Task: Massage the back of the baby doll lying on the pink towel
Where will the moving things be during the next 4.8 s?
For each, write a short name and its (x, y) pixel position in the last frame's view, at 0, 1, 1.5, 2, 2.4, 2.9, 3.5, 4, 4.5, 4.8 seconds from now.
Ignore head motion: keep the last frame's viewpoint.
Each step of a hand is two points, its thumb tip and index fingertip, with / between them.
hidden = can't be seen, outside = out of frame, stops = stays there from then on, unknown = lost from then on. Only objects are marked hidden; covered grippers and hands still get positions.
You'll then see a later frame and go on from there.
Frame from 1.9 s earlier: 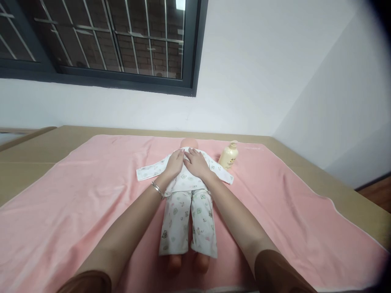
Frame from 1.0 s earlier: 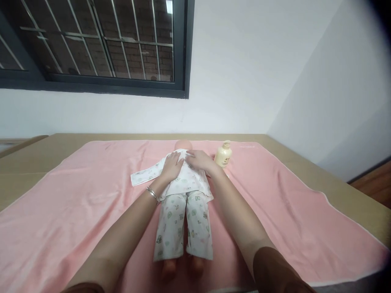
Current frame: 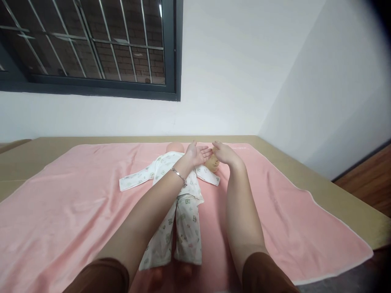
left hand: (196, 141)/(208, 147) (160, 151)/(170, 141) (160, 151)/(170, 142) (178, 164)/(183, 146) (147, 150)/(153, 131) (145, 158)/(167, 136) (181, 161)/(192, 148) (163, 155)/(170, 155) (165, 158)/(170, 155) (167, 158)/(171, 156)
right hand: (216, 151)/(210, 144) (141, 172)/(149, 147) (158, 164)/(153, 143) (170, 157)/(164, 132) (126, 199)/(142, 148) (149, 197)/(157, 145) (188, 154)/(188, 120) (169, 167)/(163, 160) (168, 169)/(167, 161) (172, 165)/(177, 156)

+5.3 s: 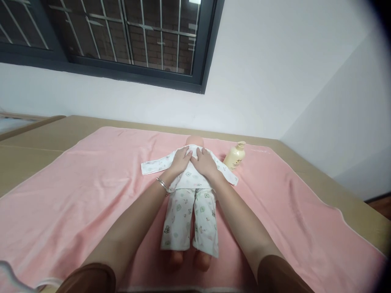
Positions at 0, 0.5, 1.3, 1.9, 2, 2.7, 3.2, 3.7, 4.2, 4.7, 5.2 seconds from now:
left hand: (192, 150)/(193, 148) (191, 152)/(191, 147) (191, 154)/(191, 149) (194, 157)/(189, 149) (194, 160)/(191, 151) (192, 156)/(191, 152) (195, 154)/(191, 148) (195, 154)/(190, 149) (193, 162)/(191, 161) (193, 157)/(191, 153) (192, 153)/(189, 149)
right hand: (190, 157)/(196, 149) (195, 154)/(197, 150) (196, 155)/(199, 149) (199, 155)/(197, 148) (199, 156)/(196, 149) (199, 156)/(197, 158) (198, 154)/(195, 150) (198, 154)/(195, 153) (199, 160)/(199, 165) (199, 154)/(197, 156) (196, 153)/(198, 154)

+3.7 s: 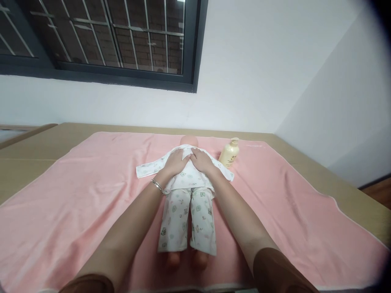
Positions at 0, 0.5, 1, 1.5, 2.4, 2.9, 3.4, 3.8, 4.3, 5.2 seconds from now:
left hand: (189, 154)/(185, 149) (188, 162)/(186, 162) (188, 157)/(185, 153) (186, 153)/(184, 149) (186, 154)/(184, 148) (186, 154)/(185, 149) (187, 160)/(188, 157) (185, 153)/(183, 150) (186, 157)/(185, 161) (186, 159)/(187, 161)
right hand: (192, 154)/(190, 153) (193, 160)/(194, 165) (193, 154)/(192, 156) (191, 153)/(193, 154) (190, 154)/(192, 151) (190, 154)/(192, 151) (190, 158)/(191, 157) (189, 154)/(192, 152) (190, 158)/(191, 161) (190, 159)/(191, 159)

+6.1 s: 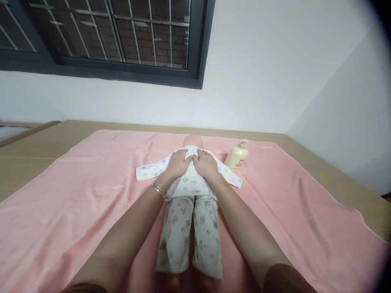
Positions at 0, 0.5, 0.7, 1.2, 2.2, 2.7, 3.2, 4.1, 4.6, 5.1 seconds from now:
left hand: (190, 155)/(188, 150) (191, 155)/(189, 150) (191, 155)/(188, 149) (189, 155)/(187, 149) (190, 161)/(192, 157) (190, 155)/(189, 150) (183, 145)/(190, 151) (160, 135)/(177, 137) (205, 133)/(218, 137) (213, 142)/(227, 145)
right hand: (195, 155)/(197, 152) (195, 154)/(197, 153) (195, 154)/(197, 153) (194, 154)/(198, 150) (197, 161)/(195, 163) (195, 155)/(195, 151) (189, 157)/(189, 149) (187, 159)/(187, 150) (237, 144)/(241, 134) (229, 143)/(234, 138)

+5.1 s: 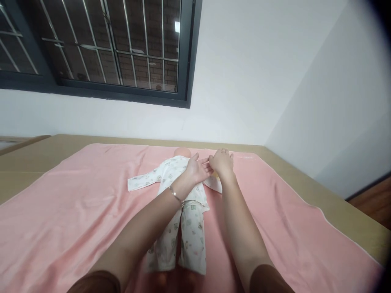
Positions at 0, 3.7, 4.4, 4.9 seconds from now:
right hand: (213, 155)/(218, 150) (164, 167)/(166, 153) (179, 171)/(185, 162) (183, 167)/(191, 162)

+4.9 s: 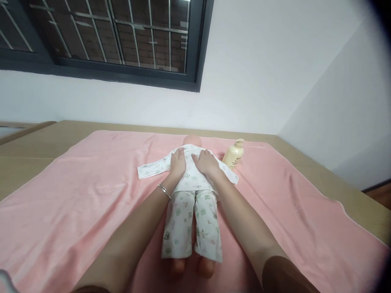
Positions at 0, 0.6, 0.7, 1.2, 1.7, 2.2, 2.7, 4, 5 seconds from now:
left hand: (180, 146)/(187, 149) (178, 146)/(186, 150) (178, 146)/(186, 150) (183, 150)/(187, 151) (188, 153)/(191, 151) stops
right hand: (193, 155)/(200, 150) (190, 155)/(196, 148) (188, 159)/(198, 151) (193, 153)/(195, 148) (182, 154)/(185, 149) (193, 154)/(197, 152) stops

